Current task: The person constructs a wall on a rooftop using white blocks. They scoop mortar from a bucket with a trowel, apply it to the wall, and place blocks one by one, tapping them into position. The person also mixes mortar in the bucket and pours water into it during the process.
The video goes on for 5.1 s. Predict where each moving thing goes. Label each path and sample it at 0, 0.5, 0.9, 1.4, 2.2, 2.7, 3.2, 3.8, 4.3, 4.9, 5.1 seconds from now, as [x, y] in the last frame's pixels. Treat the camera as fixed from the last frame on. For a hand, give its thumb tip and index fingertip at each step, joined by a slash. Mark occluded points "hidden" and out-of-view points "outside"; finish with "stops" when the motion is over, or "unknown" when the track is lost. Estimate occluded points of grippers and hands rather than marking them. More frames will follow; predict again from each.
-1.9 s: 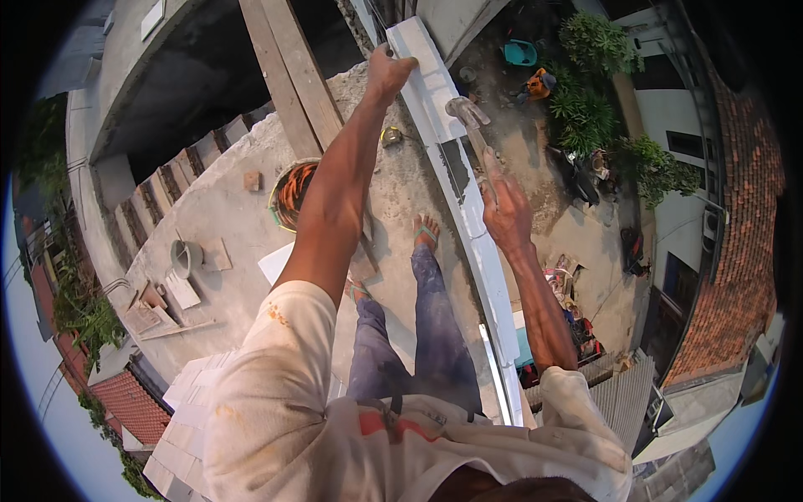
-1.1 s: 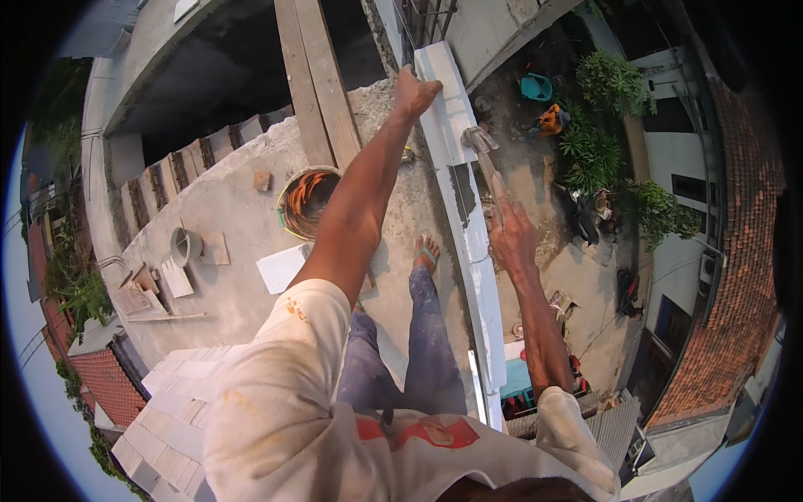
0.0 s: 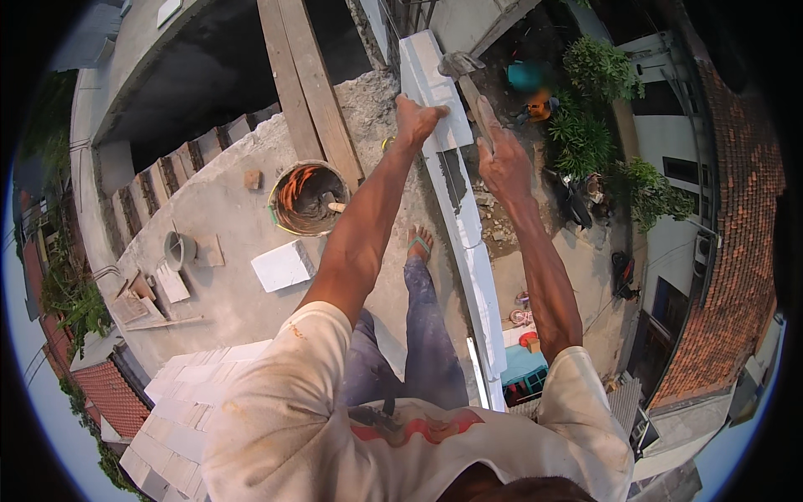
claw hammer with wooden handle: [472, 95] [475, 148] [479, 155] [470, 220] [365, 269] [355, 266] stops
mortar trowel with wooden handle: [333, 205] [333, 205] [333, 205] [333, 205] [333, 205] [321, 211] [325, 178] [332, 183] [329, 213] [325, 219] [365, 234]
left hand: [444, 106]/[416, 94] [434, 99]/[423, 95] [434, 98]/[424, 91] [421, 110]/[387, 99] [366, 353]/[347, 348] [357, 353]/[344, 348] stops
right hand: [483, 144]/[486, 103] [491, 194]/[488, 158] [492, 199]/[490, 162] [460, 261]/[480, 225] [362, 284]/[373, 276] [333, 228]/[334, 222] [331, 182]/[333, 176] [343, 193]/[346, 191] [340, 214]/[341, 212] [336, 236]/[340, 223] [368, 256]/[380, 246]

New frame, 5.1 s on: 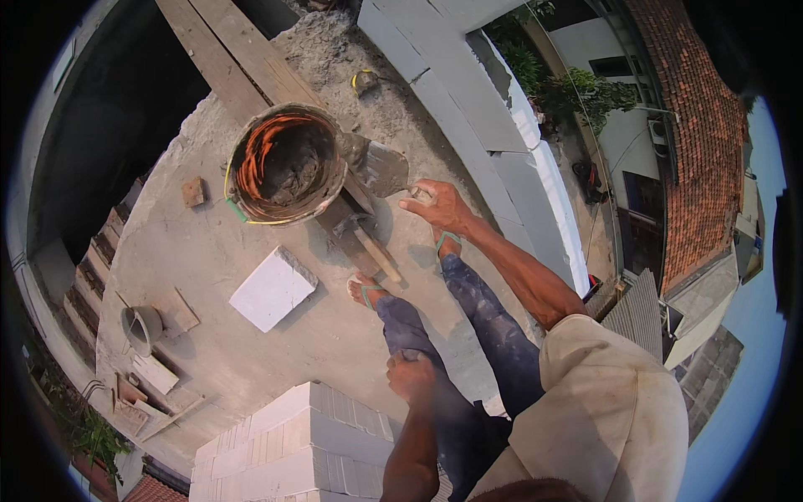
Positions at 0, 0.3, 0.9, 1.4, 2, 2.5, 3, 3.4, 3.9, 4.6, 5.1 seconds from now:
mortar trowel with wooden handle: [393, 174] [529, 148] [550, 166] [527, 175] [315, 168] [297, 185] [310, 183] [373, 191] [560, 199] [546, 198] [526, 171]
right hand: [406, 205]/[411, 190] [520, 184]/[523, 171] [540, 195]/[544, 189] [524, 187]/[513, 189] [341, 179]/[344, 171] [313, 190]/[314, 189] [328, 184]/[330, 174] [408, 218]/[406, 203] [550, 223]/[559, 205] [547, 216]/[539, 223] [525, 189]/[513, 196]

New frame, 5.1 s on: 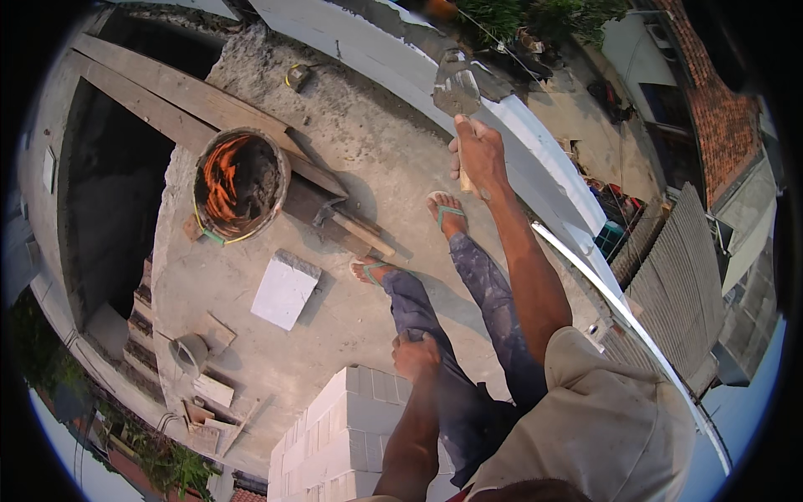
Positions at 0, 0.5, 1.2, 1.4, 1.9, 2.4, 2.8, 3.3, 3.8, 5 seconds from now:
mortar trowel with wooden handle: [458, 100] [474, 178] [260, 183] [268, 190] [267, 191] [413, 161] [548, 159] [524, 156] [500, 148] [251, 174]
right hand: [461, 121]/[456, 133] [466, 199]/[458, 203] [265, 177]/[269, 177] [275, 182]/[278, 183] [279, 187]/[279, 175] [438, 201]/[437, 183] [545, 191]/[553, 171] [526, 190]/[531, 187] [495, 169]/[488, 180] [262, 174]/[267, 172]

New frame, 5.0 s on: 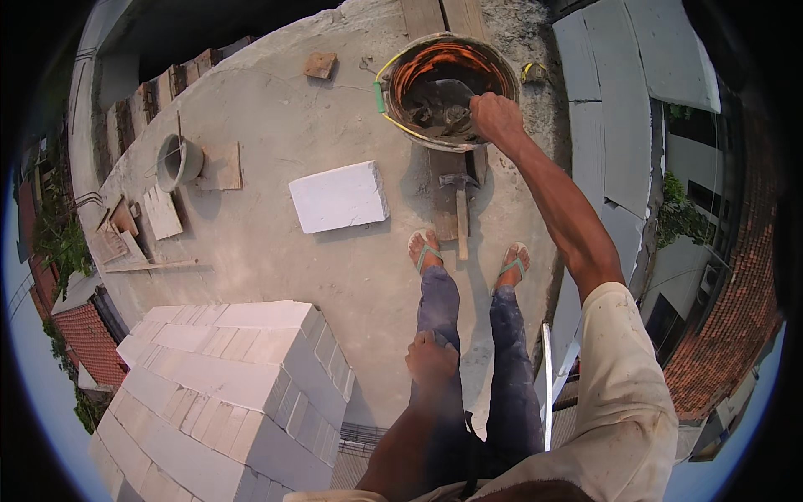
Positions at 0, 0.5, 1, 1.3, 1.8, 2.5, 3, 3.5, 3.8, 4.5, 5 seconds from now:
mortar trowel with wooden handle: [459, 95] [453, 121] [457, 117] [450, 125] [629, 130] [655, 92] [561, 94] [448, 140] stops
left hand: [449, 347]/[433, 335] [447, 345]/[429, 332] [445, 342]/[428, 331] [449, 333]/[431, 322] [456, 329]/[437, 315] [453, 330]/[433, 316] [454, 330]/[437, 322] [482, 341]/[461, 334] [453, 382]/[451, 374] outside outside
right hand: [476, 109]/[476, 111] [475, 123]/[474, 124] [481, 135]/[484, 120] [467, 159]/[467, 147] [604, 137]/[601, 127] [629, 56]/[627, 70] [524, 112]/[525, 113] [496, 214]/[492, 204] [546, 311]/[531, 271] unknown

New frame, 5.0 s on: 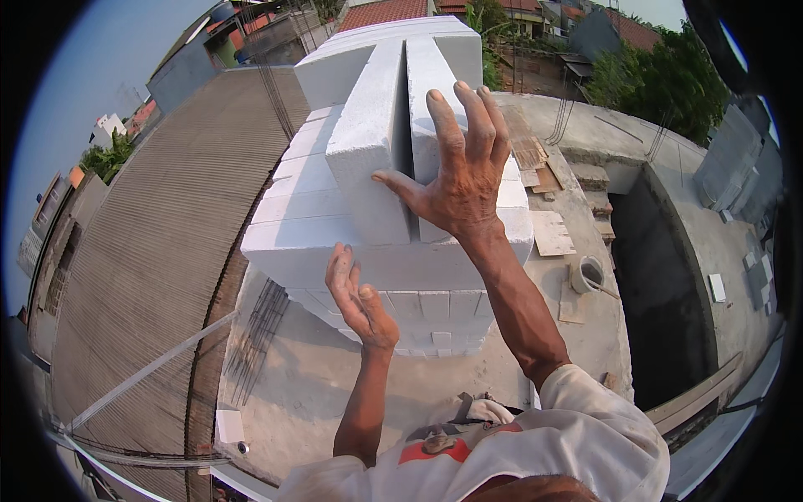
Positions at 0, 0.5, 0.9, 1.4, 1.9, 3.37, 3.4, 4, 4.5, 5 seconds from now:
long white concrete block: [438, 132] [432, 133] [497, 183] [574, 302] [599, 363] outside outside outside outside outside
left hand: [362, 285]/[342, 252] [427, 282]/[446, 268] [437, 258]/[504, 258] [489, 268]/[543, 257] [544, 363]/[576, 348] [485, 420]/[476, 414] [490, 419]/[481, 414] [458, 446]/[451, 445] [432, 469]/[422, 464] [432, 470]/[422, 467]
right hand: [379, 176]/[428, 98] [403, 149]/[467, 80] [535, 244]/[626, 171] unknown

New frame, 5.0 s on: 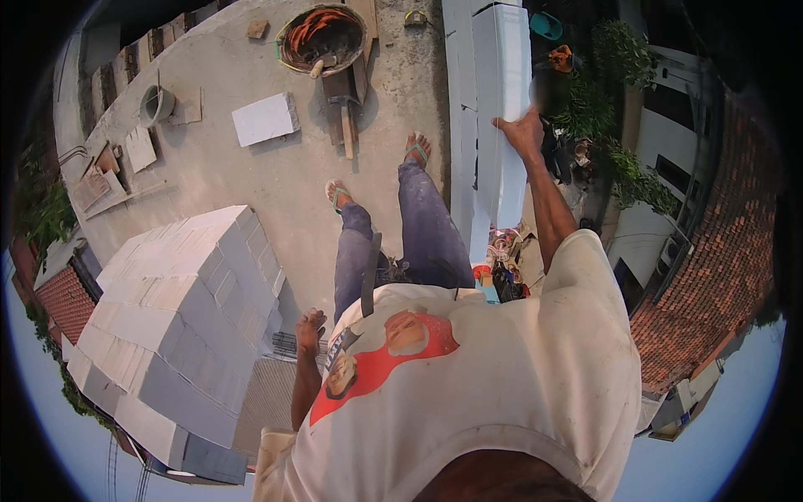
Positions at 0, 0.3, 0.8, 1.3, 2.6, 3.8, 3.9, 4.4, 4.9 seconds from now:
claw hammer with wooden handle: [345, 124] [345, 124] [345, 124] [345, 124] [345, 124] [369, 208] [381, 222] [459, 249] [469, 237]
long white concrete block: [503, 110] [508, 112] [506, 111] [501, 111] [503, 114] [503, 114] [503, 114] [491, 107] [487, 102]
left hand: [313, 312]/[318, 310] [316, 310]/[320, 309] [318, 307]/[321, 305] [312, 301]/[316, 302] [340, 247]/[315, 223] [318, 181]/[314, 167] [355, 154]/[357, 139] [519, 170]/[523, 150] [509, 143]/[518, 156]
right hand: [496, 122]/[528, 105] [496, 122]/[529, 107] [495, 120]/[530, 102] [492, 121]/[526, 105] [449, 168]/[472, 150] [364, 230]/[382, 212] [369, 235]/[388, 219] [442, 240]/[451, 237] [459, 225]/[462, 225]

